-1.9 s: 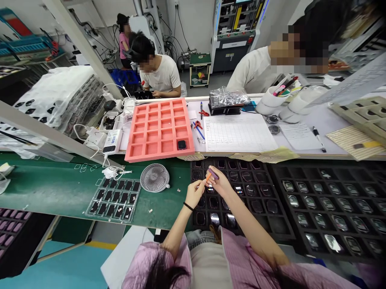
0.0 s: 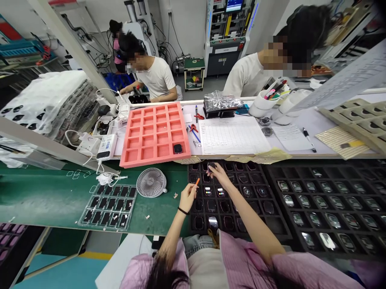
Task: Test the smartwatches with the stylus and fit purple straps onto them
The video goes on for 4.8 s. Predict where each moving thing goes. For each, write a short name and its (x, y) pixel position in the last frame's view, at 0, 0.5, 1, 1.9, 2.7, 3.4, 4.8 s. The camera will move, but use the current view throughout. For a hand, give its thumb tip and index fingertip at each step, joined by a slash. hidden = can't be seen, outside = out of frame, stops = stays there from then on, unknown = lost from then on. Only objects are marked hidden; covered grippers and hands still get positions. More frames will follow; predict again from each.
orange stylus: (197, 183) (207, 180) (207, 182) (176, 191) (178, 191) (181, 191) (210, 186)
purple smartwatch body: (212, 166) (213, 176) (211, 178) (217, 164) hidden hidden hidden
purple smartwatch body: hidden hidden hidden hidden hidden (249, 183) (215, 181)
left hand: (195, 185)/(197, 189) (207, 182)/(208, 191) (207, 183)/(208, 193) (178, 192)/(179, 200) (178, 191)/(179, 195) (180, 192)/(182, 196) (210, 186)/(210, 196)
right hand: (208, 165)/(210, 166) (211, 168)/(214, 181) (208, 169)/(203, 174) (216, 161)/(215, 161) (255, 197)/(259, 188) (249, 181)/(247, 176) (211, 173)/(212, 180)

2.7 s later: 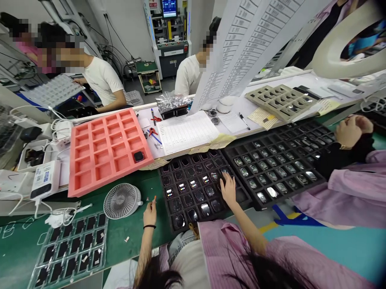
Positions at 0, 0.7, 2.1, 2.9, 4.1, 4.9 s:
orange stylus: (154, 201) (157, 200) (177, 185) (177, 182) (154, 191) (154, 197)
purple smartwatch body: hidden (214, 170) (179, 179) (182, 178) (194, 161) hidden
left hand: (154, 201)/(157, 204) (156, 201)/(159, 204) (175, 187)/(180, 195) (176, 183)/(179, 194) (159, 189)/(157, 199) (156, 197)/(158, 199)
right hand: (221, 180)/(222, 172) (213, 169)/(212, 165) (174, 173)/(178, 179) (177, 170)/(182, 179) (190, 159)/(191, 160) (198, 155)/(200, 155)

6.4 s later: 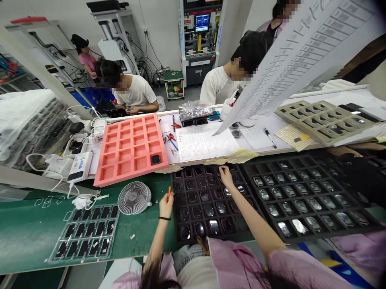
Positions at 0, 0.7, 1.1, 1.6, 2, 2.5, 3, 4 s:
orange stylus: (169, 193) (168, 196) (206, 192) (205, 196) (203, 196) (194, 194) (159, 203) (196, 197)
purple smartwatch body: hidden (230, 167) (211, 189) (208, 193) (207, 194) (201, 194) hidden hidden
left hand: (174, 193)/(173, 202) (169, 196)/(172, 200) (206, 193)/(208, 201) (204, 196)/(205, 207) (202, 198)/(203, 208) (199, 193)/(197, 200) (162, 203)/(163, 207) (194, 198)/(198, 201)
right hand: (217, 167)/(218, 168) (226, 165)/(229, 166) (207, 184)/(207, 185) (205, 185)/(207, 190) (202, 186)/(207, 196) (198, 188)/(199, 190) unknown

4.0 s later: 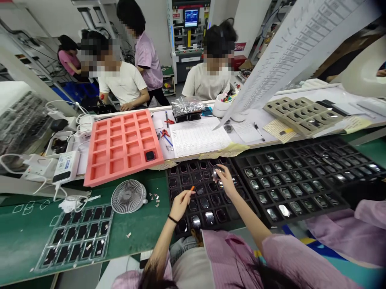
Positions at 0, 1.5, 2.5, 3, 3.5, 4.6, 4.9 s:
orange stylus: (191, 190) (193, 188) (164, 200) (173, 192) (196, 184) (193, 186) (183, 189)
purple smartwatch body: (216, 173) (201, 190) hidden hidden hidden hidden hidden
purple smartwatch body: hidden hidden hidden (215, 173) (201, 181) (200, 187) (208, 177)
left hand: (190, 191)/(194, 195) (198, 189)/(198, 198) (165, 199)/(164, 199) (172, 195)/(176, 196) (196, 186)/(197, 195) (196, 187)/(196, 197) unknown
right hand: (217, 169)/(216, 167) (197, 181)/(198, 187) (201, 176)/(198, 169) (212, 170)/(215, 172) (198, 175)/(199, 176) (195, 180)/(196, 185) (206, 174)/(207, 175)

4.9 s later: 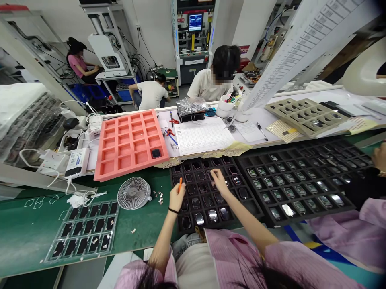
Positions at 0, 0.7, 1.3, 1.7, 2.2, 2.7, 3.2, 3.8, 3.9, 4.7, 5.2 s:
orange stylus: (188, 186) (171, 192) (195, 181) (195, 183) (193, 183) (165, 192) (168, 191) (189, 183) (191, 182) (190, 185) (181, 185)
purple smartwatch body: hidden (209, 175) (198, 177) (199, 178) (198, 181) (211, 173) hidden hidden hidden hidden hidden
purple smartwatch body: hidden hidden hidden hidden hidden hidden (205, 174) (194, 180) (194, 180) (194, 184) (187, 183)
right hand: (210, 172)/(211, 173) (204, 172)/(209, 173) (196, 170)/(194, 171) (196, 172)/(196, 176) (195, 175)/(191, 176) (208, 170)/(210, 172) (202, 174)/(203, 174) (192, 176)/(191, 176) (191, 175)/(192, 177) (187, 176)/(192, 183) (188, 177)/(190, 179)

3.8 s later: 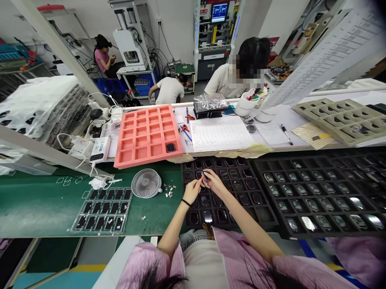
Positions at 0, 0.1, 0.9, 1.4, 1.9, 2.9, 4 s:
orange stylus: (201, 179) (203, 179) (202, 181) (193, 180) (190, 182) (186, 184) (193, 180)
left hand: (201, 179)/(203, 187) (202, 179)/(204, 188) (202, 180)/(204, 189) (196, 179)/(194, 187) unknown
right hand: (205, 172)/(203, 172) (204, 171)/(204, 173) (200, 172)/(204, 179) (200, 174)/(202, 176) (211, 171)/(209, 171) (193, 174)/(195, 173) (192, 171)/(195, 175)

